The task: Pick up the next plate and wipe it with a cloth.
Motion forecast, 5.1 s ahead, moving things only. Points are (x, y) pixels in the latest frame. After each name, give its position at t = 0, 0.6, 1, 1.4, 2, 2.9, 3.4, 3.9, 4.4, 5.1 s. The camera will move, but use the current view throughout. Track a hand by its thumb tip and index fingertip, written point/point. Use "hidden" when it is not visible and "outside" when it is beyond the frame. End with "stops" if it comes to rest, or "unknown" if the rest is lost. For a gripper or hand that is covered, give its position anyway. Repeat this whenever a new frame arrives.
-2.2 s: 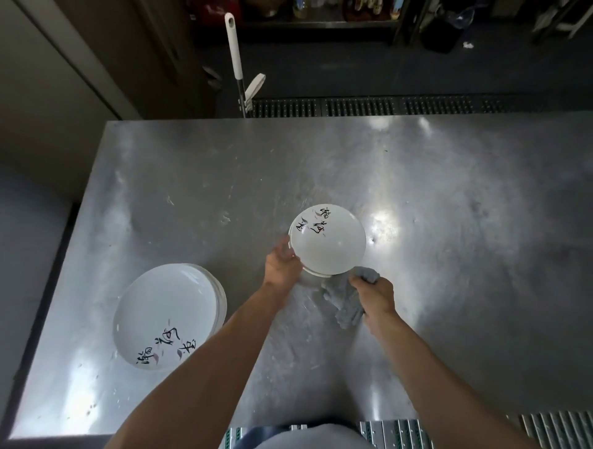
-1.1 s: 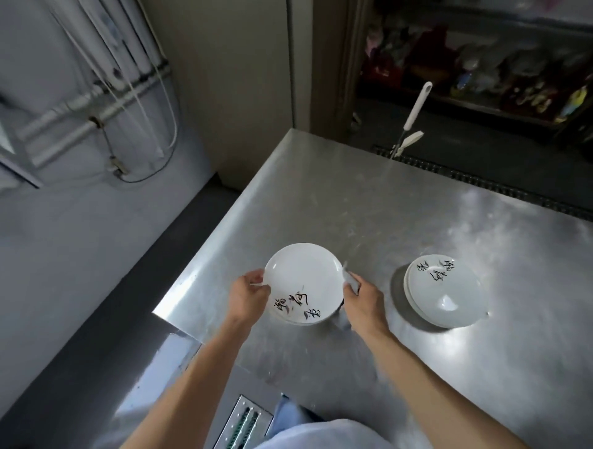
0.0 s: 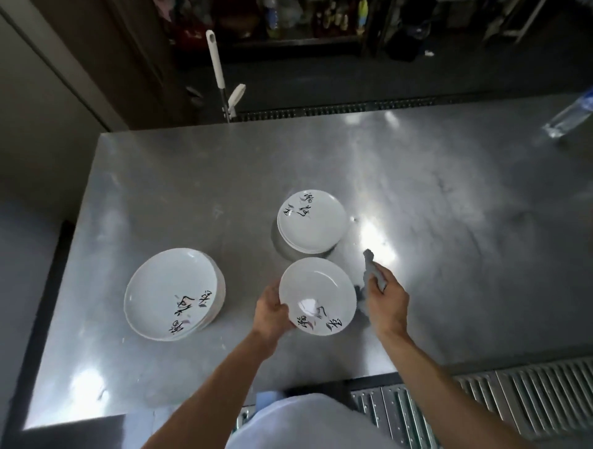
gray cloth: (372, 272) (310, 303) (298, 298) (315, 289) (287, 298) (275, 304) (288, 299) (293, 289) (299, 299) (308, 278)
white plate with calligraphy: (318, 296) (303, 298) (299, 300) (300, 310) (298, 327) (297, 319) (289, 309) (290, 315) (285, 308) (277, 298)
left hand: (292, 314)/(297, 286) (280, 317)/(280, 289) (282, 315)/(279, 292) (279, 317)/(282, 291) (276, 327)/(276, 305) (269, 339)/(278, 315) (272, 320)/(270, 314) (273, 331)/(275, 300) (267, 315)/(267, 316) (263, 324)/(260, 298)
right hand: (371, 277)/(367, 263) (301, 329)/(286, 318) (293, 325)/(276, 309) (296, 300)/(293, 279) (294, 322)/(272, 300) (276, 332)/(258, 318) (288, 321)/(270, 303) (284, 314)/(268, 292) (295, 319)/(277, 302) (310, 302)/(294, 279)

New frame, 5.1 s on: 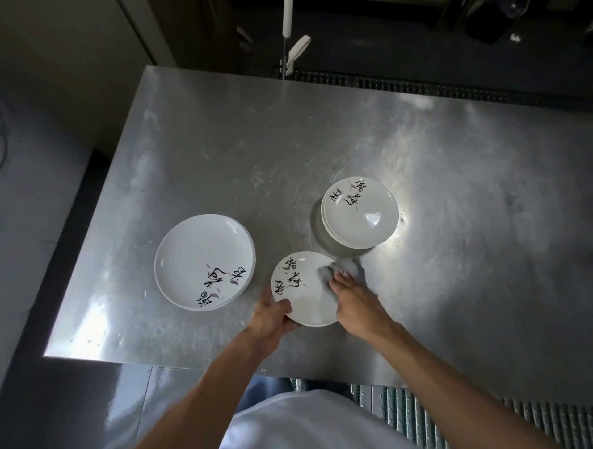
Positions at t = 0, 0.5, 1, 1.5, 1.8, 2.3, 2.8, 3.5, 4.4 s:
gray cloth: (344, 274) (328, 296) (384, 266) (341, 286) (338, 302) (326, 306) (319, 289) (301, 301) (308, 291)
white plate with calligraphy: (309, 289) (311, 280) (337, 286) (327, 310) (317, 305) (315, 302) (315, 323) (312, 336) (320, 326)
left hand: (290, 313)/(290, 283) (307, 298)/(298, 271) (312, 296)/(304, 284) (319, 307)/(315, 292) (307, 302)/(303, 289) (301, 306)/(300, 290) (310, 310)/(310, 295) (308, 314)/(311, 295) (314, 323)/(312, 304)
right hand: (342, 300)/(328, 271) (319, 316)/(308, 306) (362, 258)/(359, 247) (341, 303)/(334, 277) (338, 333)/(330, 309) (318, 339)/(310, 310) (314, 309)/(312, 280) (304, 319)/(302, 286) (308, 309)/(302, 284)

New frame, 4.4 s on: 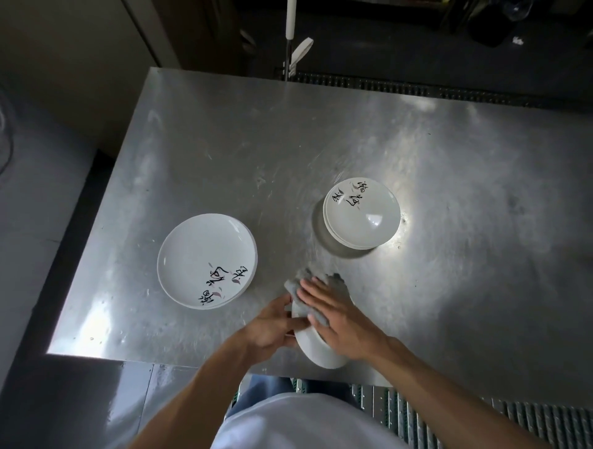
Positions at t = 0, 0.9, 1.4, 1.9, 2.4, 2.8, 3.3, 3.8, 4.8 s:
gray cloth: (309, 291) (307, 285) (315, 292) (321, 283) (322, 282) (315, 288) (321, 277) (313, 282) (389, 268)
white plate with calligraphy: (322, 326) (319, 322) (313, 316) (322, 325) (322, 316) (324, 325) (313, 290) (319, 319) (335, 276)
left hand: (315, 322)/(313, 303) (312, 330)/(316, 304) (299, 302)/(308, 294) (314, 323)/(319, 308) (315, 311)/(313, 302) (314, 321)/(311, 301) (308, 300)/(304, 289) (313, 322)/(316, 306) (297, 271)/(288, 274)
right hand: (309, 309)/(304, 284) (309, 306)/(300, 281) (309, 306)/(299, 286) (318, 298)/(311, 274) (321, 298)/(312, 277) (314, 304)/(306, 282) (319, 288)/(314, 265) (314, 298)/(306, 275) (361, 263)/(361, 248)

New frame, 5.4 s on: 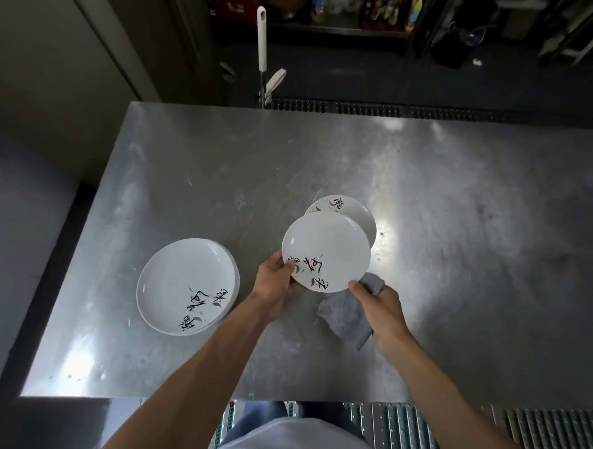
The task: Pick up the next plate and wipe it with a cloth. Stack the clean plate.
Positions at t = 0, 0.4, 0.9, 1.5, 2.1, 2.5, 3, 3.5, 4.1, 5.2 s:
gray cloth: (348, 313) (356, 277) (346, 291) (255, 266) (247, 263) (301, 253) (380, 286) (329, 305) (321, 323) (300, 310)
white plate with calligraphy: (326, 252) (338, 230) stops
white plate with calligraphy: (186, 286) (186, 286) (186, 286) (186, 286) (193, 284) (243, 265) (323, 300) (315, 318) (309, 317) (309, 325)
left hand: (293, 266)/(299, 253) (320, 248)/(313, 232) (313, 249)/(320, 233) (145, 284)/(146, 265) (147, 314)/(143, 296) (197, 292)/(200, 268) (297, 314)/(293, 283) (294, 335)/(295, 301) (279, 335)/(289, 299) (283, 315)/(287, 303)
right hand: (349, 282)/(350, 288) (358, 256)/(361, 260) (355, 269)/(355, 273) (253, 254)/(252, 261) (238, 267)/(239, 262) (290, 256)/(291, 256) (377, 286)/(373, 287) (326, 310)/(322, 301) (318, 342)/(304, 323) (296, 329)/(282, 301)

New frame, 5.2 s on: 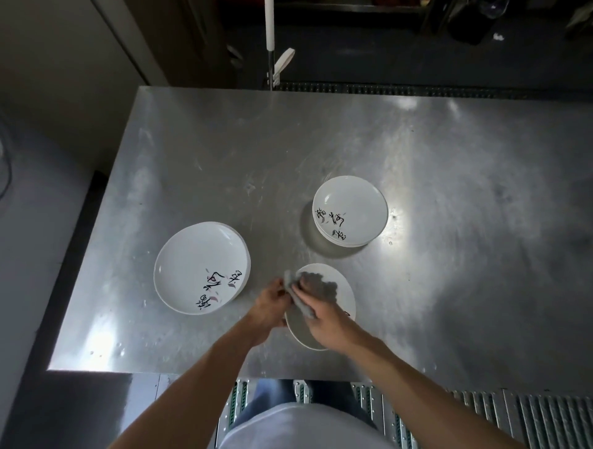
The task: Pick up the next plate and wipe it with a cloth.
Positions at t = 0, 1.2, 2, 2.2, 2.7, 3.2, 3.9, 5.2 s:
gray cloth: (311, 292) (304, 290) (322, 284) (307, 289) (330, 288) (305, 294) (306, 299) (346, 260)
white plate with calligraphy: (321, 306) (313, 312) (315, 310) (315, 312) (314, 300) (316, 311) (316, 313) (319, 285)
left hand: (294, 297)/(298, 286) (284, 326)/(294, 299) (291, 323)/(295, 295) (292, 322)/(297, 295) (297, 319)/(294, 302) (292, 322)/(299, 292) (292, 322)/(299, 305) (299, 273)/(296, 266)
right hand: (307, 310)/(293, 283) (305, 312)/(289, 288) (315, 304)/(303, 279) (303, 307)/(292, 287) (327, 307)/(320, 273) (304, 310)/(291, 287) (314, 318)/(297, 293) (328, 280)/(321, 259)

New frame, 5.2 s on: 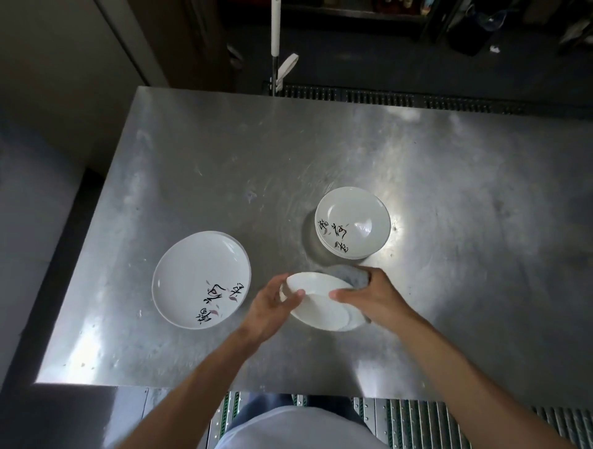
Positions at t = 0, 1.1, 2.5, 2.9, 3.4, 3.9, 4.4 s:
gray cloth: (351, 276) (328, 316) (298, 305) (299, 304) (296, 306) (302, 297) (317, 294)
white plate with calligraphy: (322, 301) (312, 323) (311, 339) (314, 326) (314, 339) (295, 303) (311, 326)
left hand: (303, 288)/(299, 279) (288, 308)/(288, 309) (299, 329)/(302, 307) (301, 328)/(300, 313) (302, 333)/(305, 315) (290, 316)/(291, 301) (305, 336)/(306, 321)
right hand: (332, 296)/(326, 275) (327, 349)/(320, 320) (293, 325)/(286, 298) (296, 324)/(286, 301) (294, 327)/(282, 304) (294, 315)/(286, 289) (310, 296)/(305, 279)

